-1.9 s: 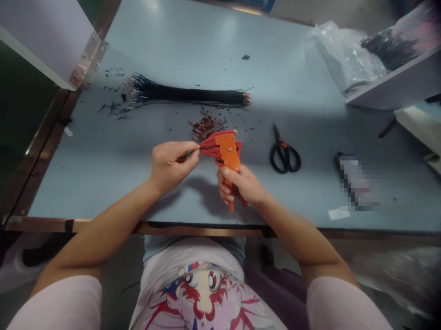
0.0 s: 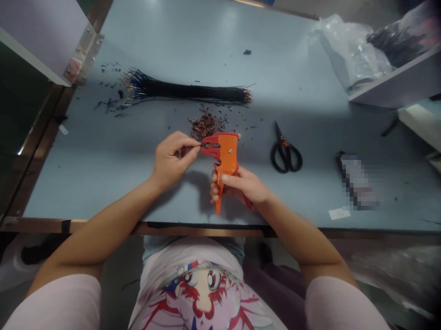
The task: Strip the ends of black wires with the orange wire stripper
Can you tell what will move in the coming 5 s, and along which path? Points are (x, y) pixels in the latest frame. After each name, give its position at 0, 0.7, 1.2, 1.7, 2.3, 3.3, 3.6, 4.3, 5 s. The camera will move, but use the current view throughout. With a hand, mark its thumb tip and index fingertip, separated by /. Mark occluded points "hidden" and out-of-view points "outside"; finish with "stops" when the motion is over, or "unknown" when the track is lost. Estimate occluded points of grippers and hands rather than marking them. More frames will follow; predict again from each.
orange wire stripper: (227, 162) (228, 163) (226, 163) (228, 159) (231, 153) (228, 161) (228, 162) (227, 163) (262, 138)
short black wire: (201, 146) (201, 147) (199, 149) (199, 146) (192, 136) (200, 145) (200, 146) (199, 149) (178, 130)
left hand: (199, 147)/(201, 149) (199, 149)/(202, 149) (197, 150)/(199, 153) (197, 149)/(199, 153) (189, 139)/(191, 139) (198, 147)/(200, 150) (198, 148)/(200, 151) (198, 151)/(201, 153) (184, 137)/(186, 138)
right hand: (219, 178)/(215, 181) (218, 179)/(219, 187) (213, 177)/(221, 188) (217, 169)/(226, 182) (224, 165)/(221, 165) (220, 180)/(215, 180) (220, 178)/(216, 181) (215, 177)/(223, 190) (247, 141)/(246, 157)

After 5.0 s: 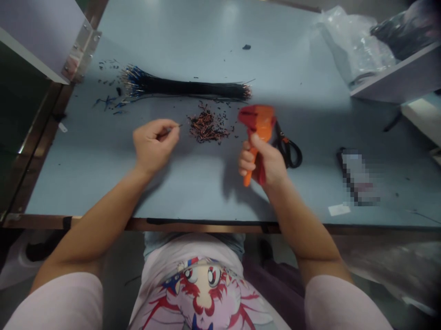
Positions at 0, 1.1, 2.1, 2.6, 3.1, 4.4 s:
orange wire stripper: (260, 135) (223, 155) (226, 158) (228, 160) (227, 160) (258, 134)
short black wire: (176, 127) (192, 138) (210, 157) (212, 161) (210, 163) (187, 134)
left hand: (182, 134)/(184, 135) (192, 137)/(192, 138) (214, 159)/(214, 158) (216, 162)/(218, 162) (214, 164)/(216, 163) (187, 138)/(190, 136)
right hand: (245, 138)/(244, 154) (217, 170)/(214, 167) (224, 173)/(215, 174) (224, 169)/(218, 177) (221, 168)/(221, 180) (248, 150)/(242, 141)

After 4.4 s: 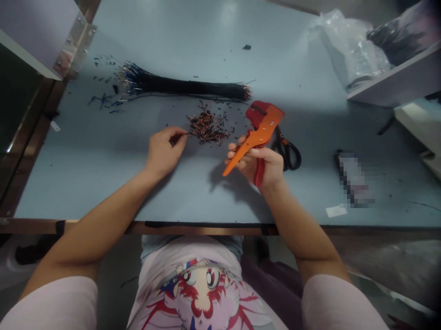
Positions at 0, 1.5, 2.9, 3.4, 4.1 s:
orange wire stripper: (260, 135) (225, 160) (228, 162) stops
short black wire: (187, 134) (199, 145) stops
left hand: (186, 137)/(190, 135) (196, 146)/(199, 148) stops
right hand: (249, 151)/(243, 142) (214, 176)/(214, 180) (216, 177)/(223, 189) stops

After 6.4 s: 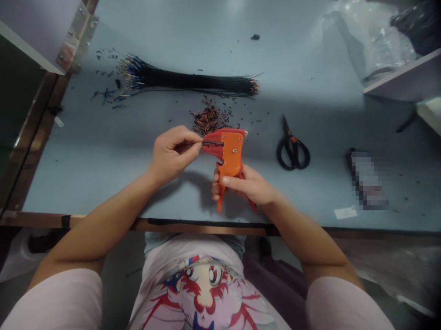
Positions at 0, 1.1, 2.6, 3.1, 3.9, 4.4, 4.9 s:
orange wire stripper: (231, 160) (260, 138) (232, 160) (232, 161) (259, 139) (235, 152) (231, 160)
short black wire: (203, 141) (186, 125) (203, 141) (202, 144) (187, 122) (201, 134) (216, 157)
left hand: (200, 143)/(202, 147) (187, 131)/(189, 132) (201, 144)/(202, 147) (199, 145)/(202, 149) (185, 125)/(185, 128) (201, 138)/(201, 137) (220, 156)/(214, 160)
right hand: (221, 180)/(217, 180) (244, 141)/(242, 154) (221, 174)/(219, 180) (220, 171)/(222, 183) (251, 139)/(244, 151) (228, 166)/(223, 165) (229, 177)/(220, 174)

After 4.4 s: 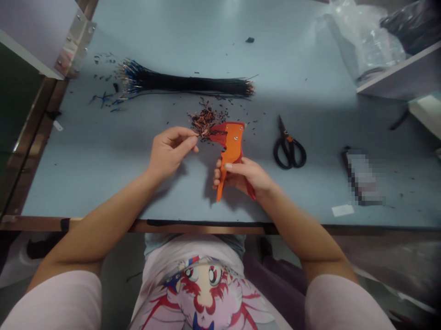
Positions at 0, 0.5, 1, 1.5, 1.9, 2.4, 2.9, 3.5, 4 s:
orange wire stripper: (232, 153) (228, 161) (230, 163) (231, 162) (231, 162) (228, 159) (232, 152) (236, 145) (236, 145)
short black wire: (198, 136) (212, 158) (212, 163) (214, 164) (213, 164) (210, 160) (208, 151) (204, 149) (193, 136)
left hand: (198, 139)/(198, 139) (216, 157)/(211, 160) (218, 164)/(218, 163) (218, 166)/(219, 165) (218, 166)/(219, 165) (215, 161)/(216, 158) (208, 154)/(210, 153) (199, 150)/(201, 151) (192, 139)/(196, 134)
right hand: (225, 167)/(220, 165) (225, 177)/(217, 175) (227, 177)/(219, 181) (228, 172)/(222, 182) (226, 172)/(224, 184) (221, 164)/(221, 177) (227, 149)/(225, 162) (233, 146)/(226, 152) (231, 148)/(225, 152)

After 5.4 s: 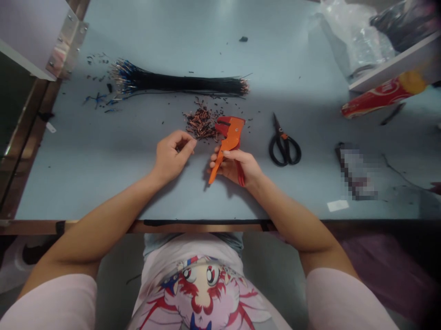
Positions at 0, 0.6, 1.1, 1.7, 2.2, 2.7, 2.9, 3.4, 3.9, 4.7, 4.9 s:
orange wire stripper: (230, 142) (231, 149) (228, 151) (227, 152) (228, 152) (228, 153) (229, 154) (239, 144) (232, 150) (227, 154) (227, 154)
short black wire: (193, 138) (178, 121) (185, 126) (191, 132) (194, 133) (193, 136) (193, 136) (185, 130) (186, 132) (194, 138) (194, 138)
left hand: (195, 140)/(193, 146) (176, 126)/(178, 127) (182, 131)/(186, 128) (187, 135)/(191, 133) (188, 138)/(192, 136) (186, 140)/(190, 140) (187, 139)/(190, 140) (179, 131)/(184, 133) (183, 133)/(187, 135) (190, 141)/(194, 141) (190, 141)/(193, 139)
right hand: (224, 152)/(219, 148) (219, 169)/(214, 164) (214, 172)/(212, 166) (213, 171)/(211, 167) (216, 165)/(213, 171) (215, 164)/(218, 178) (216, 165)/(220, 180) (235, 144)/(232, 160) (220, 163)/(217, 169) (216, 167)/(216, 178) (216, 166)/(219, 182)

